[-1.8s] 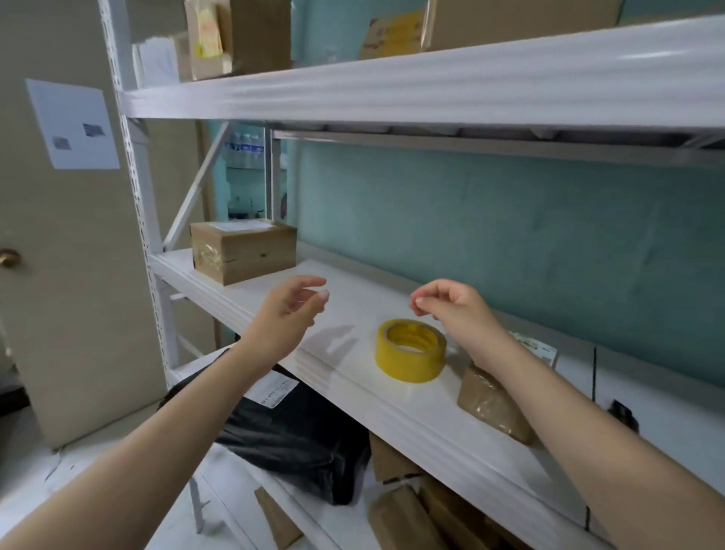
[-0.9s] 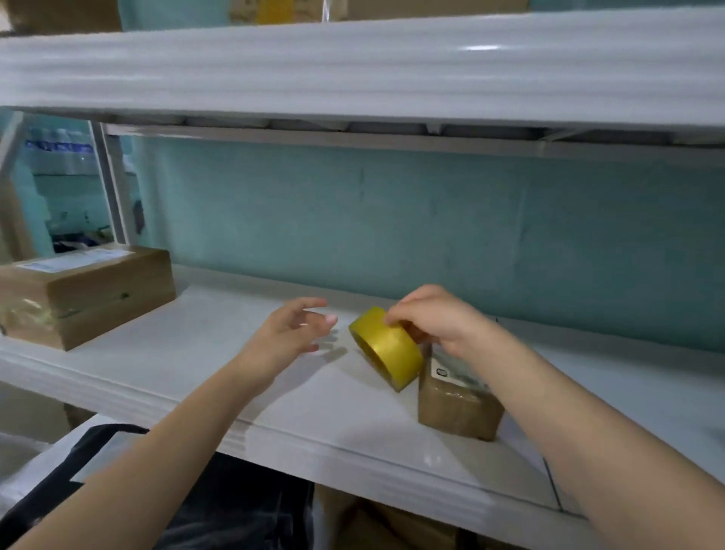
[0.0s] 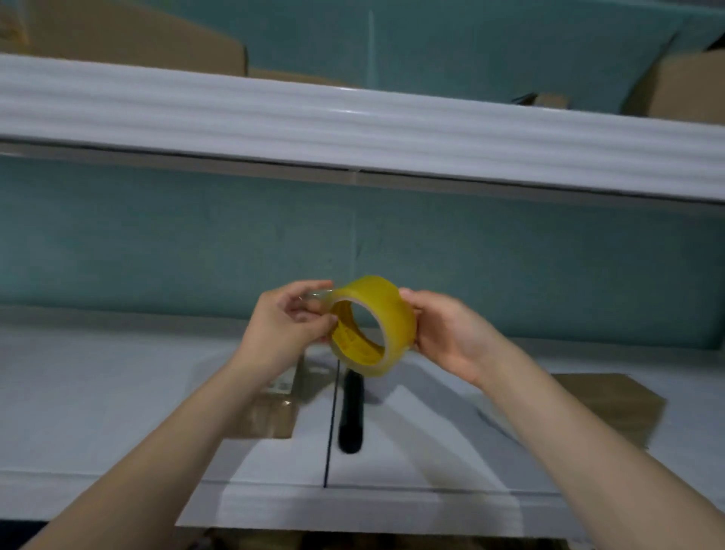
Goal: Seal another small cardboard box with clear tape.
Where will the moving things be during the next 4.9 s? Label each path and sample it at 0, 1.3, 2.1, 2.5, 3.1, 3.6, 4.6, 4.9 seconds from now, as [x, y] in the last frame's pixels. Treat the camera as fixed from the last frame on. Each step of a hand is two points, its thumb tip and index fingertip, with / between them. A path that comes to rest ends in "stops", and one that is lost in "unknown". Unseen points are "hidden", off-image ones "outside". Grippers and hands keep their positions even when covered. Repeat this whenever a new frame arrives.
yellowish roll of clear packing tape: [370, 324] [621, 330] [642, 328] [640, 319] [658, 353] [568, 381] [501, 411] [499, 413]
left hand: [334, 321]/[335, 286] [608, 329]/[616, 320] [636, 317]/[637, 316] [659, 305]/[632, 315] [663, 309]/[606, 332] [588, 338]/[522, 350] [522, 386]/[506, 379] [524, 388]/[504, 383]
right hand: [396, 298]/[385, 305] [662, 285]/[658, 287] [672, 298]/[689, 296] [653, 294]/[662, 293] [664, 295]/[676, 297] [685, 311]/[696, 309] [640, 413]/[625, 409] [654, 406]/[641, 393]

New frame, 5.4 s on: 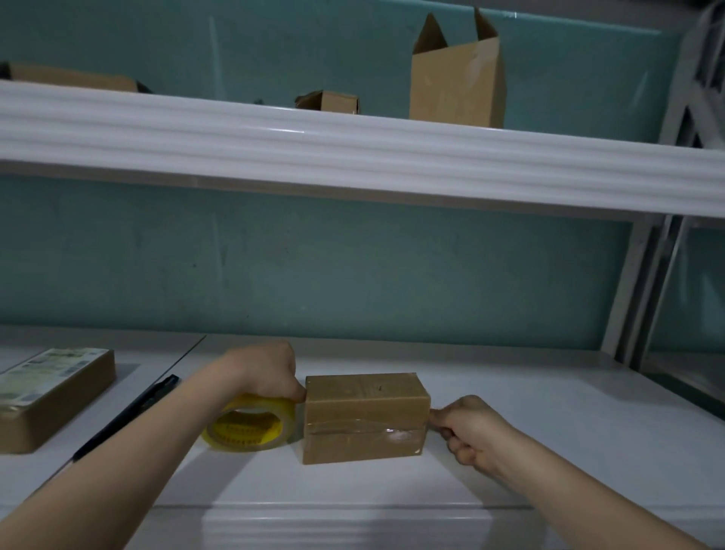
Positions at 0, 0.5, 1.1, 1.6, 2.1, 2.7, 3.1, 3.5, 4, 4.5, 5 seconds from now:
yellowish roll of clear packing tape: [249, 421] [249, 421] [249, 419] [244, 418] [284, 424] [297, 414] [310, 386] [234, 424] [250, 430] [251, 430] [314, 382]
small cardboard box with white label: [366, 417] [366, 417] [366, 417] [367, 403] [372, 403] [382, 415] [384, 394] [380, 394] [379, 418] [378, 423] [401, 382]
left hand: [303, 392]/[274, 385] [301, 396]/[276, 386] [299, 390]/[273, 386] [266, 358]/[250, 396] [330, 349]/[301, 398] [349, 348]/[313, 387] [312, 344]/[309, 378] [296, 371]/[247, 387] [319, 391]/[277, 400] [320, 391]/[279, 401] [294, 299]/[297, 368]
right hand: [425, 419]/[430, 428] [448, 411]/[439, 415] [341, 384]/[353, 329] [339, 412]/[324, 326] [365, 399]/[367, 346] [335, 418]/[331, 328] [372, 394]/[366, 328] [410, 406]/[414, 354] [396, 414]/[399, 364] [310, 448]/[322, 378] [367, 390]/[374, 330]

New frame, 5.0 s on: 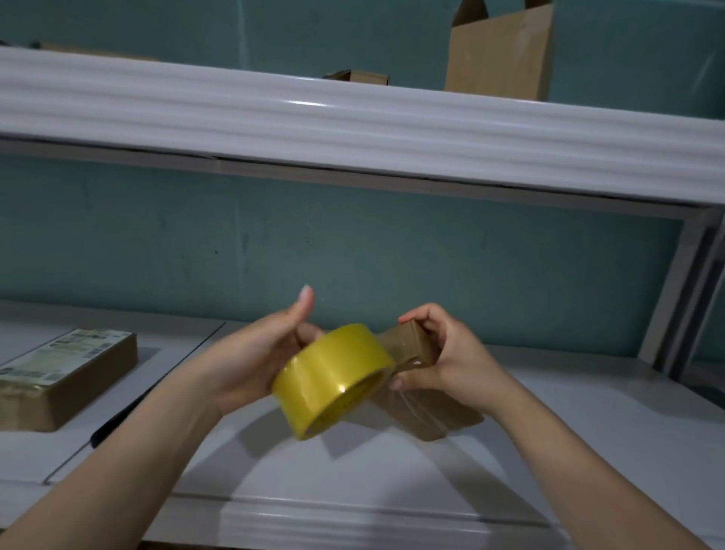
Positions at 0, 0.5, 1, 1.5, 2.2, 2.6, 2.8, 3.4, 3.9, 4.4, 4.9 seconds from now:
yellowish roll of clear packing tape: [333, 380] [361, 393] [309, 402] [365, 412] [326, 387] [244, 409] [251, 426] [268, 437] [262, 404] [279, 390] [293, 403]
small cardboard box with white label: [425, 383] [441, 383] [424, 389] [453, 401] [432, 406] [416, 418] [420, 425] [411, 424] [397, 414] stops
left hand: [315, 291]/[316, 364] [406, 415]/[392, 409] [371, 353]/[307, 410] [422, 365]/[374, 409] [351, 337]/[329, 377] [321, 373]/[259, 371] [331, 397]/[274, 393] [347, 403]/[294, 392] [332, 374]/[276, 365] [320, 316]/[278, 341] [116, 320]/[115, 317]
right hand: [387, 389]/[398, 326] [402, 388]/[408, 328] [431, 392]/[432, 329] [442, 404]/[430, 311] [421, 409]/[418, 333] [440, 436]/[447, 376] [445, 445]/[451, 390] [363, 460]/[362, 352] [352, 422]/[360, 374] [358, 405]/[358, 328] [215, 350]/[212, 306]

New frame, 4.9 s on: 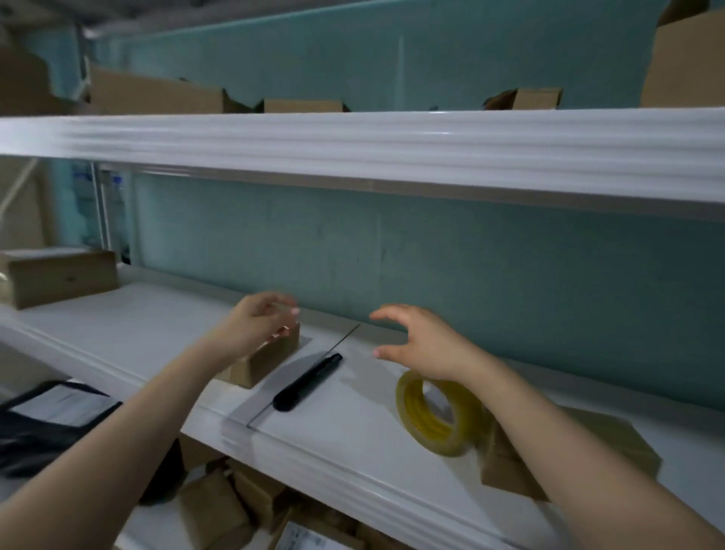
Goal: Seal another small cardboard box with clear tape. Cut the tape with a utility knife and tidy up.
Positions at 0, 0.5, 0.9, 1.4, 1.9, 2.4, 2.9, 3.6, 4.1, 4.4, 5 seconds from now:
yellowish roll of clear packing tape: [439, 411] [439, 411] [439, 411] [439, 411] [435, 410] [402, 411] [402, 410] [372, 376] [386, 413] [385, 408] [412, 384]
black utility knife: [307, 382] [311, 377] [403, 305] [589, 357] [583, 441] [556, 428] [521, 410] [523, 405] [568, 415] [627, 406] [648, 527]
left hand: [297, 311]/[296, 309] [310, 382]/[284, 392] [391, 322]/[355, 335] [515, 370]/[500, 340] [464, 420]/[473, 370] [447, 402]/[456, 368] [430, 392]/[460, 378] [460, 414]/[440, 383] [430, 390]/[406, 373] [417, 387]/[415, 378] [448, 344]/[448, 352]
right hand: [370, 348]/[368, 309] [349, 372]/[348, 330] [408, 298]/[414, 317] [587, 326]/[583, 337] [531, 400]/[545, 399] [512, 409]/[524, 411] [492, 388]/[504, 399] [491, 401]/[496, 399] [519, 421]/[517, 414] [597, 371]/[606, 371] [634, 491]/[661, 498]

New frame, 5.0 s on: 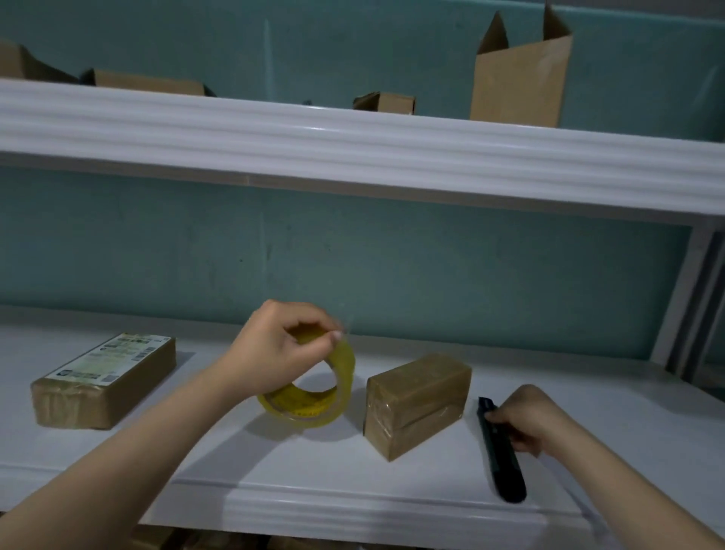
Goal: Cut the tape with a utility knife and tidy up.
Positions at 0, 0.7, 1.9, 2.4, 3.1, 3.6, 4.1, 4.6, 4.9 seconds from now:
yellowish roll of clear packing tape: [307, 380] [389, 398] [379, 410] [391, 397] [308, 363] [299, 381] [300, 373] stops
small cardboard box with white label: [417, 405] [417, 405] [417, 405] [417, 405] [417, 405] [413, 406] [385, 378] [391, 405] [394, 405]
black utility knife: [501, 449] [515, 455] stops
left hand: [339, 334]/[340, 341] [437, 329]/[418, 345] [430, 344]/[396, 365] [439, 330]/[408, 347] [320, 361]/[305, 335] [290, 398]/[302, 398] [380, 398]/[381, 355] [339, 376]/[349, 355] [376, 369]/[368, 370]
right hand: [491, 425]/[508, 425] [419, 346]/[435, 338] [446, 355]/[429, 316] [430, 341]/[441, 349] [429, 407]/[403, 339] [425, 403]/[398, 352] [395, 412]/[400, 362] [428, 389]/[428, 364] [415, 378]/[418, 370]

